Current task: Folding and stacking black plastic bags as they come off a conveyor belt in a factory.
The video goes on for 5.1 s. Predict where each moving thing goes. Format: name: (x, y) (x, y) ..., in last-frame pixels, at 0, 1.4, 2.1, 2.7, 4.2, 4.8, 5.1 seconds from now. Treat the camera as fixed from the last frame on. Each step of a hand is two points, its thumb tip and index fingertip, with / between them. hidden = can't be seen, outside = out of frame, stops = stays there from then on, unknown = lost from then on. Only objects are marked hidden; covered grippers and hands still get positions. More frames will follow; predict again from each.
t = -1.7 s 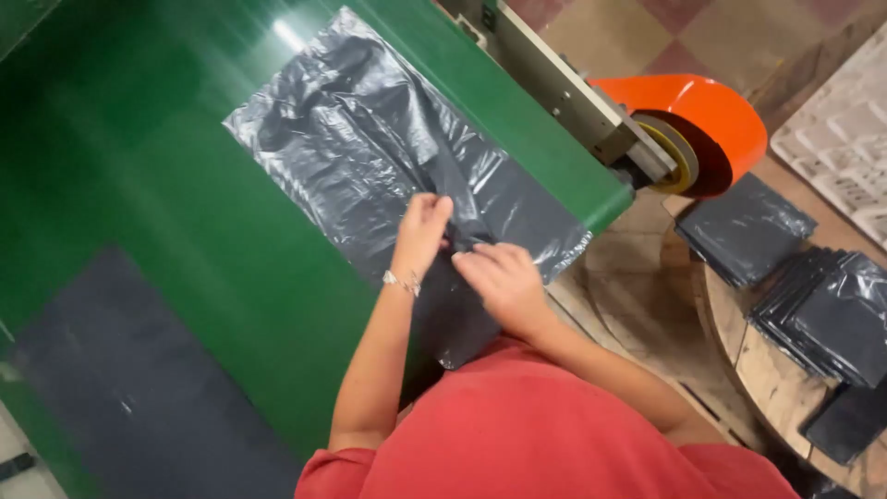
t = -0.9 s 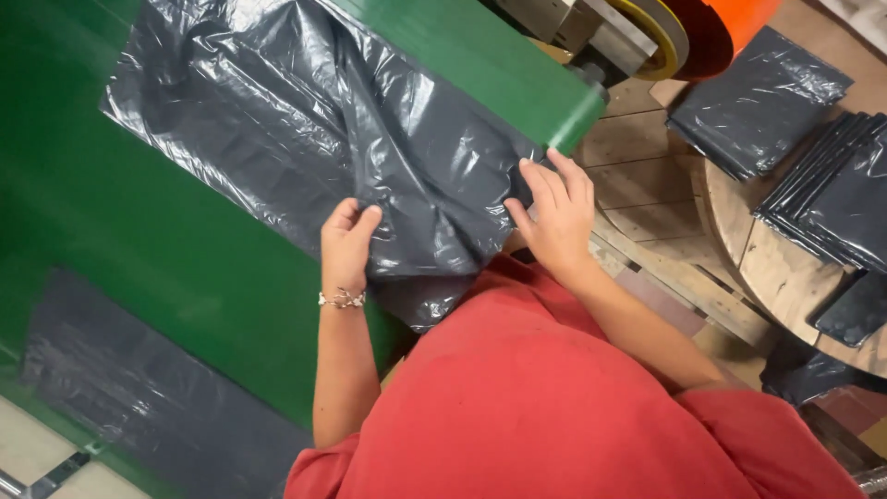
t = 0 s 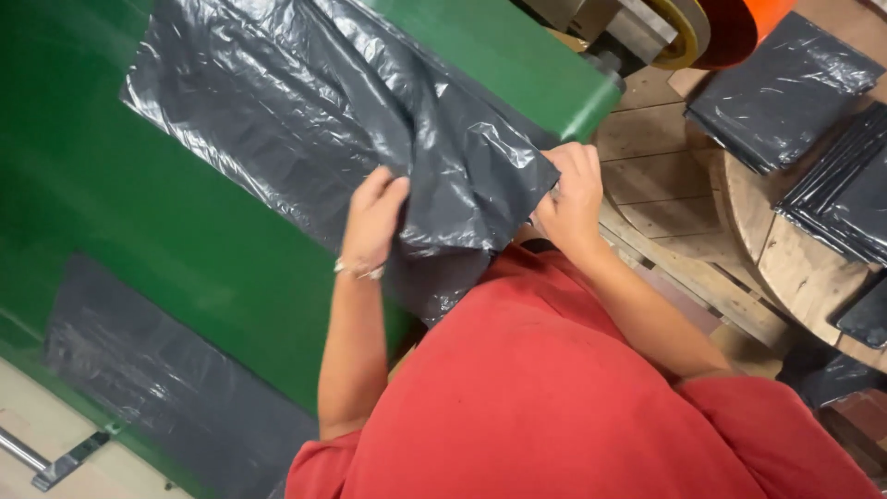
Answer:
left hand: (401, 185)/(405, 180) (359, 244)/(346, 227) (382, 253)/(360, 232) (356, 292)/(344, 275) (354, 283)/(347, 268) (358, 283)/(350, 271) (351, 294)/(347, 286)
right hand: (535, 166)/(535, 163) (526, 179)/(542, 140) (395, 312)/(385, 303) (524, 172)/(536, 172) (525, 173)/(537, 169) (401, 327)/(404, 312) (522, 177)/(538, 152)

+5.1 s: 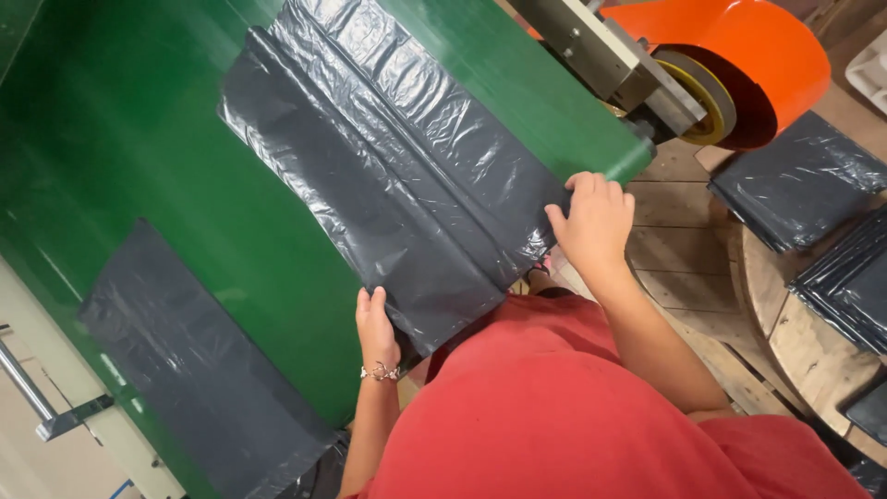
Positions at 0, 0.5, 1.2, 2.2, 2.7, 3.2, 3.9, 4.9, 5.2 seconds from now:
wrinkled black plastic bags: (391, 166) (345, 170) (372, 175) (430, 136) (455, 124) stops
smooth black plastic bags: (201, 371) (201, 371) (201, 371) (201, 371) (201, 371) (201, 371) (201, 371) (187, 367) (184, 385)
left hand: (374, 298)/(371, 290) (387, 300)/(385, 290) (456, 207)/(435, 163) (487, 154)/(466, 106) (379, 349)/(342, 319) (121, 432)/(82, 441) (109, 415)/(84, 423) outside/(232, 475) (129, 447)/(115, 443)
right hand: (553, 211)/(572, 191) (416, 283)/(425, 289) (476, 217)/(475, 175) (542, 261)/(538, 235) (408, 364)/(364, 354) (310, 434)/(279, 444) (311, 436)/(283, 432) (285, 421)/(268, 419) (210, 356)/(186, 357)

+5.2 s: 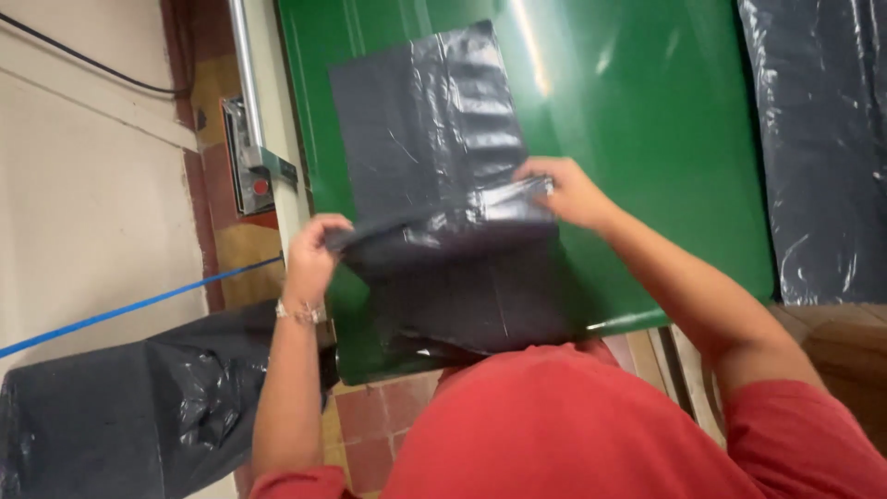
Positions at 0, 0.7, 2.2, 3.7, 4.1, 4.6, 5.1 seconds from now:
smooth black plastic bags: (441, 215) (441, 190) (436, 124) (424, 163) (436, 160) (467, 202) (476, 216)
left hand: (347, 243)/(350, 228) (434, 333)/(432, 286) (366, 79)/(334, 54) (350, 160)/(324, 148) (428, 208)/(404, 154) (448, 277)/(437, 273) (468, 206)/(435, 193)
right hand: (540, 198)/(515, 183) (491, 78)/(506, 41) (475, 62)/(485, 25) (510, 169)/(505, 159) (442, 179)/(448, 126) (437, 275)/(426, 253) (490, 241)/(485, 231)

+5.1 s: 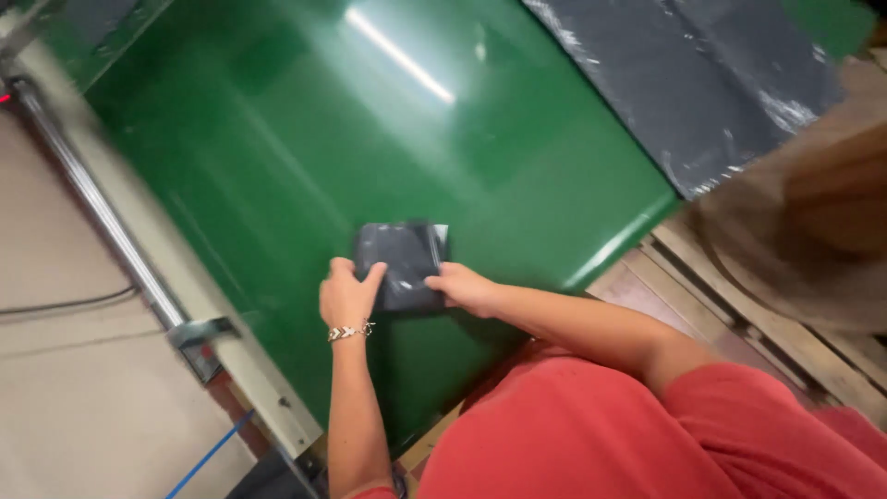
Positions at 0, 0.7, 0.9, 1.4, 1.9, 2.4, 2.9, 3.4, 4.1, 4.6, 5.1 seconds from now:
wrinkled black plastic bags: (686, 69) (686, 69) (686, 69) (580, 57) (597, 56) (560, 65) (493, 81) (426, 182) (454, 206) (438, 205) (435, 203)
smooth black plastic bags: (402, 266) (810, 165) outside outside outside outside hidden hidden hidden hidden hidden
left hand: (384, 265)/(354, 269) (852, 165)/(853, 130) (796, 179)/(801, 126) (750, 131)/(753, 122) (821, 83)/(774, 77) outside outside (334, 153)/(313, 147) (418, 156)/(368, 133) (507, 194)/(463, 151) (442, 97)/(409, 93)
right hand: (422, 281)/(415, 274) (879, 176)/(876, 184) outside outside (793, 70)/(815, 57) (730, 87)/(724, 51) (660, 142)/(637, 140) (510, 312)/(483, 301) (548, 245)/(544, 242) (593, 213)/(594, 195) (546, 235)/(547, 242)

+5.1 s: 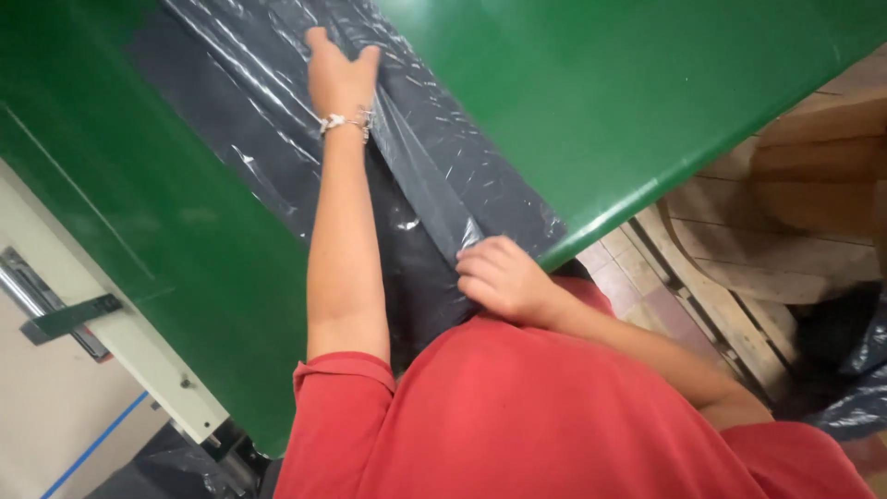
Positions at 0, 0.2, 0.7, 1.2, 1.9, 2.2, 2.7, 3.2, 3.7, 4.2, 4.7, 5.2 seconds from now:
wrinkled black plastic bags: (374, 159) (366, 150) (355, 153) (357, 152) (347, 147) (349, 145) (334, 157) (359, 151) (355, 144) (354, 157) (358, 148) (351, 146)
left hand: (370, 47)/(327, 34) (302, 53)/outside (392, 30)/outside (304, 68)/(285, 33) (223, 126)/(196, 94) (201, 86)/(207, 82) (157, 166)/(148, 156) (340, 8)/outside (359, 189)/(345, 181) (464, 241)/(469, 235) (431, 150)/(383, 113) (461, 218)/(458, 185)
right hand: (464, 280)/(467, 284) (485, 283)/(481, 283) (514, 232)/(524, 207) (468, 279)/(468, 282) (434, 258)/(444, 213) (421, 328)/(415, 266) (406, 315)/(406, 313) (527, 229)/(517, 217) (538, 230)/(532, 204) (538, 220)/(518, 222) (532, 240)/(561, 190) (476, 230)/(471, 195)

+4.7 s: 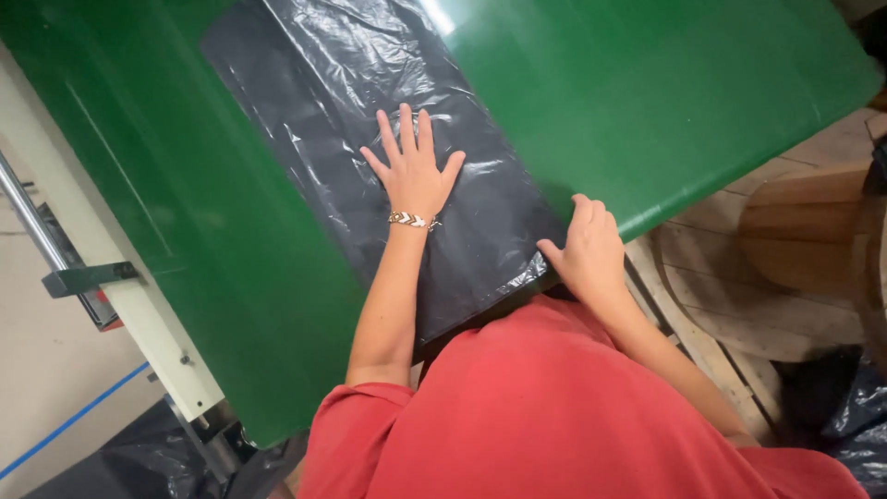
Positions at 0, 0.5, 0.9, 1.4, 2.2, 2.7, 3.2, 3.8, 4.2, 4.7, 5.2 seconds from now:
wrinkled black plastic bags: (388, 152) (385, 147) (415, 169) (405, 145) stops
left hand: (463, 154)/(425, 116) (488, 214)/(489, 184) (462, 286)/(417, 234) (580, 277)/(583, 262) (449, 238)/(441, 230) (474, 252)/(399, 272) (450, 245)/(382, 263) stops
right hand: (546, 248)/(579, 202) (502, 224)/(503, 190) (453, 263)/(440, 206) (512, 279)/(466, 263) (452, 242)/(395, 243) (427, 260)/(361, 259) (358, 196)/(289, 192) (348, 128)/(288, 134) (320, 6)/outside (417, 61)/(360, 35) (353, 147)/(296, 151)

